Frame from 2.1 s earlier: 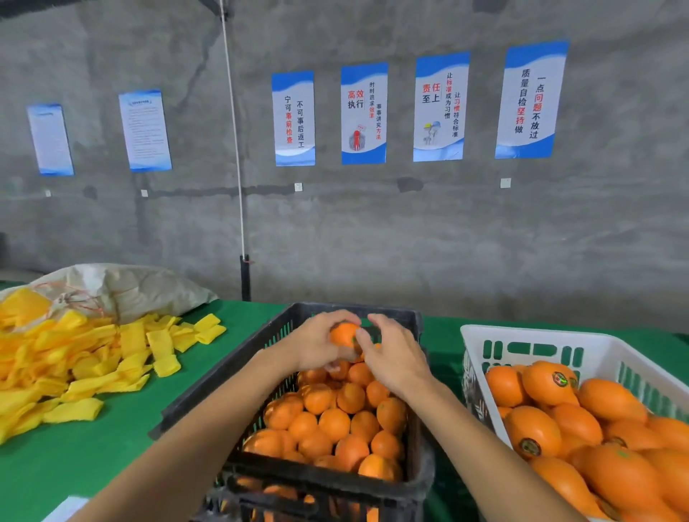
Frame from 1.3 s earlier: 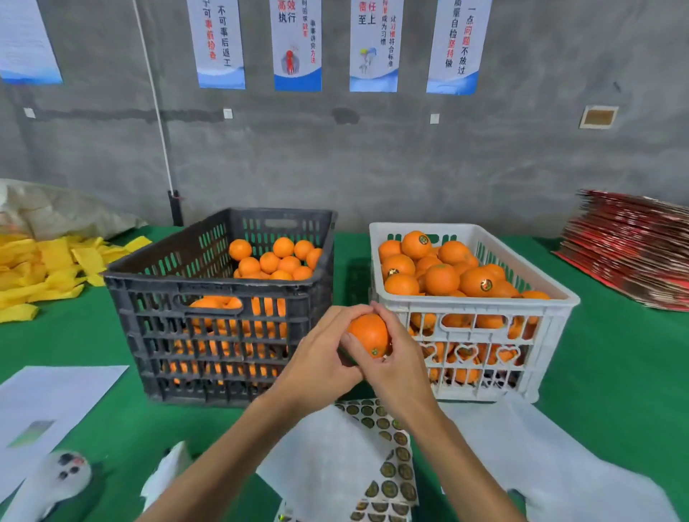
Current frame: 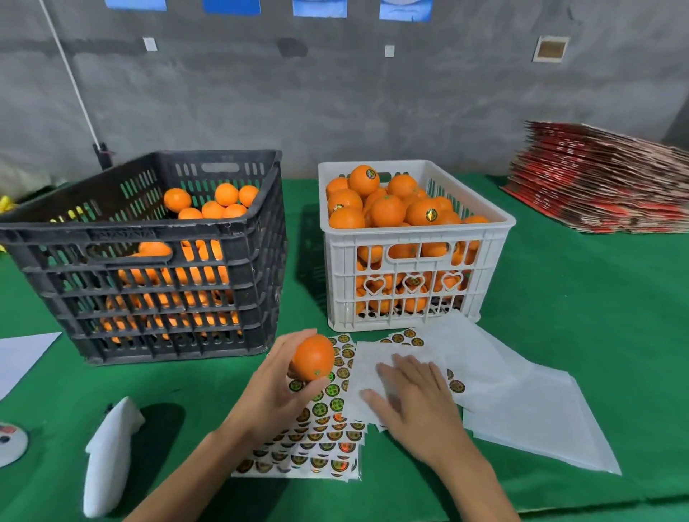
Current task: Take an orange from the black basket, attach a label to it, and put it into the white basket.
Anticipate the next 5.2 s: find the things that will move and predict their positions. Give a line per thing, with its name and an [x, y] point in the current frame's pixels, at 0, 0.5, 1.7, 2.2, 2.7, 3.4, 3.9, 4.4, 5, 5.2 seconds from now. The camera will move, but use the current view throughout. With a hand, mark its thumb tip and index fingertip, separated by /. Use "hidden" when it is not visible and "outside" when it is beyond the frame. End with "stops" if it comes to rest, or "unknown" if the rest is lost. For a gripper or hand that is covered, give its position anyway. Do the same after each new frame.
orange: [313, 357] [342, 346] [313, 361] [282, 363] [266, 354] stops
translucent white paper sheet: [396, 382] [405, 384] [440, 369] [434, 381] stops
sheet of round stickers: [409, 340] [409, 340] [409, 340] [317, 351] [293, 362] [272, 384] [279, 383] [280, 387] [279, 390] [281, 394]
left hand: [329, 382]/[318, 331] [360, 367]/[347, 321] [323, 388]/[322, 342] [293, 377]/[280, 340] [274, 362]/[261, 337] [269, 364]/[264, 341] [264, 358]/[262, 339] stops
right hand: [367, 390]/[377, 362] [378, 384]/[380, 368] [412, 382]/[411, 379] [321, 403]/[330, 365] [278, 411]/[285, 375] [286, 407]/[300, 363] [291, 383]/[300, 375] [287, 389]/[301, 380] [280, 403]/[289, 371] [283, 396]/[290, 373]

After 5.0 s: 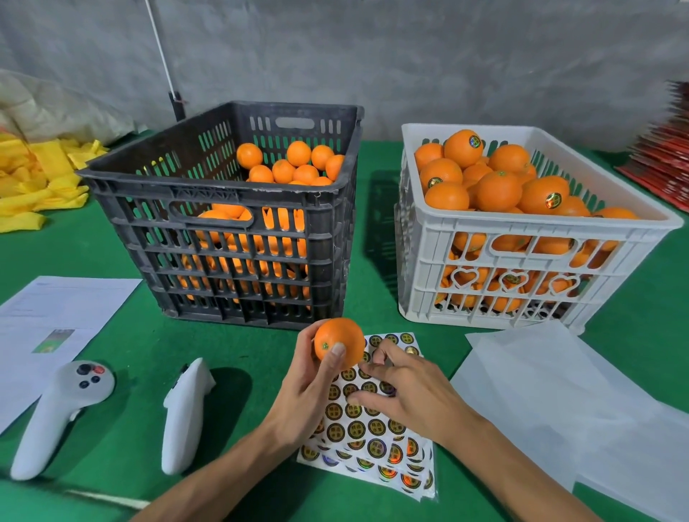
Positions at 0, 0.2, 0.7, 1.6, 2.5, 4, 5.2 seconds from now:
orange: [339, 342] [339, 342] [336, 342] [330, 338] [329, 337] [550, 170] [554, 194]
sheet of round stickers: [366, 397] [365, 399] [363, 397] [358, 390] [358, 389] [368, 339] [368, 339]
left hand: [341, 349]/[338, 325] [341, 350]/[338, 325] [338, 345]/[335, 322] [331, 340]/[332, 323] [329, 337]/[330, 320] [535, 144]/[529, 126] unknown
right hand: [351, 396]/[357, 358] [353, 387]/[358, 360] [345, 377]/[357, 351] [345, 368]/[356, 342] [363, 346]/[359, 354] [557, 183]/[574, 146] [336, 164]/[320, 156]

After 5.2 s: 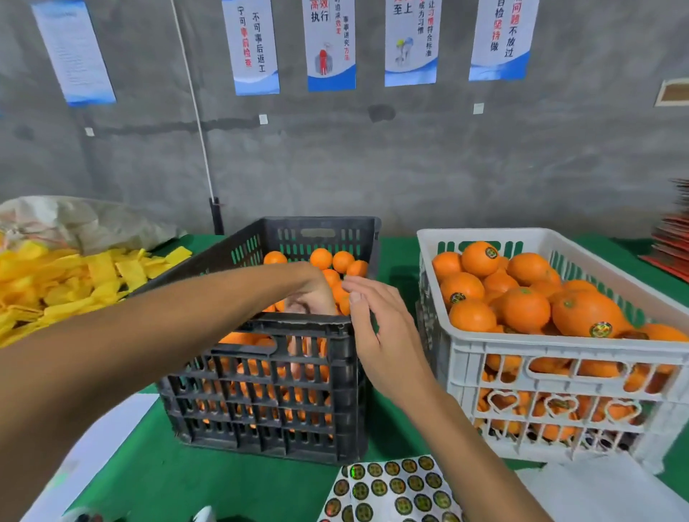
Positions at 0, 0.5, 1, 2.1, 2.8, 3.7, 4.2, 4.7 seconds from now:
orange: hidden hidden hidden [369, 459] [369, 471] [517, 252] [530, 278] [530, 278]
sheet of round stickers: [390, 493] [390, 493] [390, 493] outside outside [397, 476] stops
right hand: [358, 293]/[342, 282] [367, 296]/[345, 290] [365, 296]/[342, 291] outside/[399, 472] [413, 482]/[409, 499] [525, 262]/[544, 225] [318, 266]/[325, 240] [290, 272]/[296, 270]

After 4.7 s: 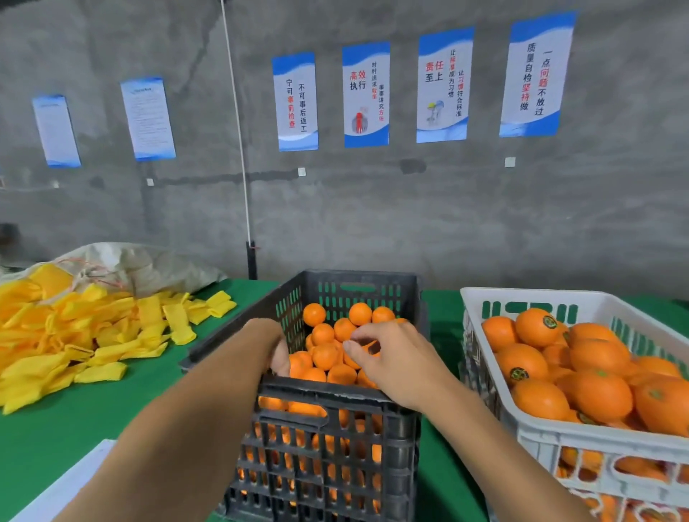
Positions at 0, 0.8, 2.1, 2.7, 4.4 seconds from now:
orange: hidden [355, 307] outside outside hidden
left hand: [289, 381]/[275, 371] [374, 331]/[359, 298] outside outside [570, 311]/[545, 298]
right hand: [345, 339]/[348, 334] [378, 323]/[385, 298] outside outside [612, 328]/[643, 287]

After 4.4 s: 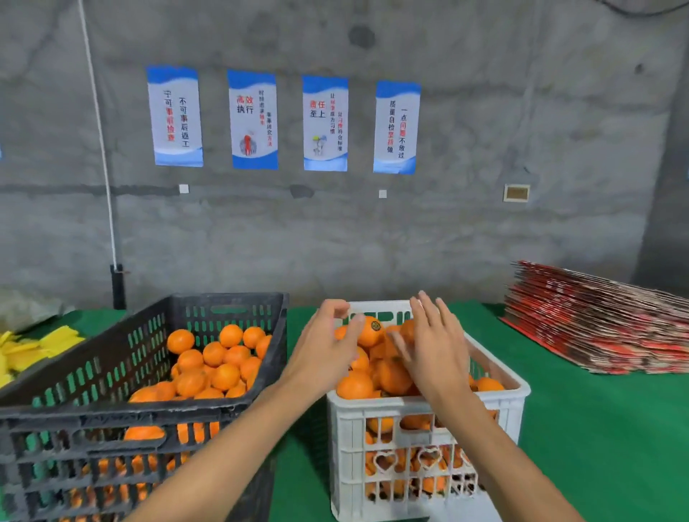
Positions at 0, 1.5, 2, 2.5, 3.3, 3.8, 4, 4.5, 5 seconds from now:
orange: hidden hidden hidden [287, 520] outside outside [292, 490] [405, 316] [434, 338]
right hand: [393, 324]/[413, 294] [243, 340]/[231, 325] [269, 359]/[290, 306] outside/[310, 493] outside [305, 516]/[299, 511] [299, 498]/[300, 464] [393, 326]/[419, 305] [300, 319]/[308, 295]

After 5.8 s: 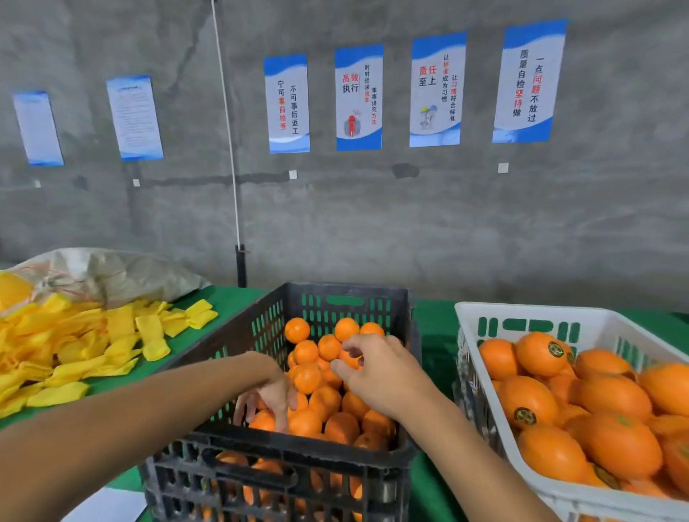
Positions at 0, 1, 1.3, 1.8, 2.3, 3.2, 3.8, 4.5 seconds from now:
orange: hidden [395, 325] outside outside outside outside outside outside
right hand: [337, 360]/[351, 355] [410, 340]/[423, 298] outside/[526, 491] outside outside outside outside outside

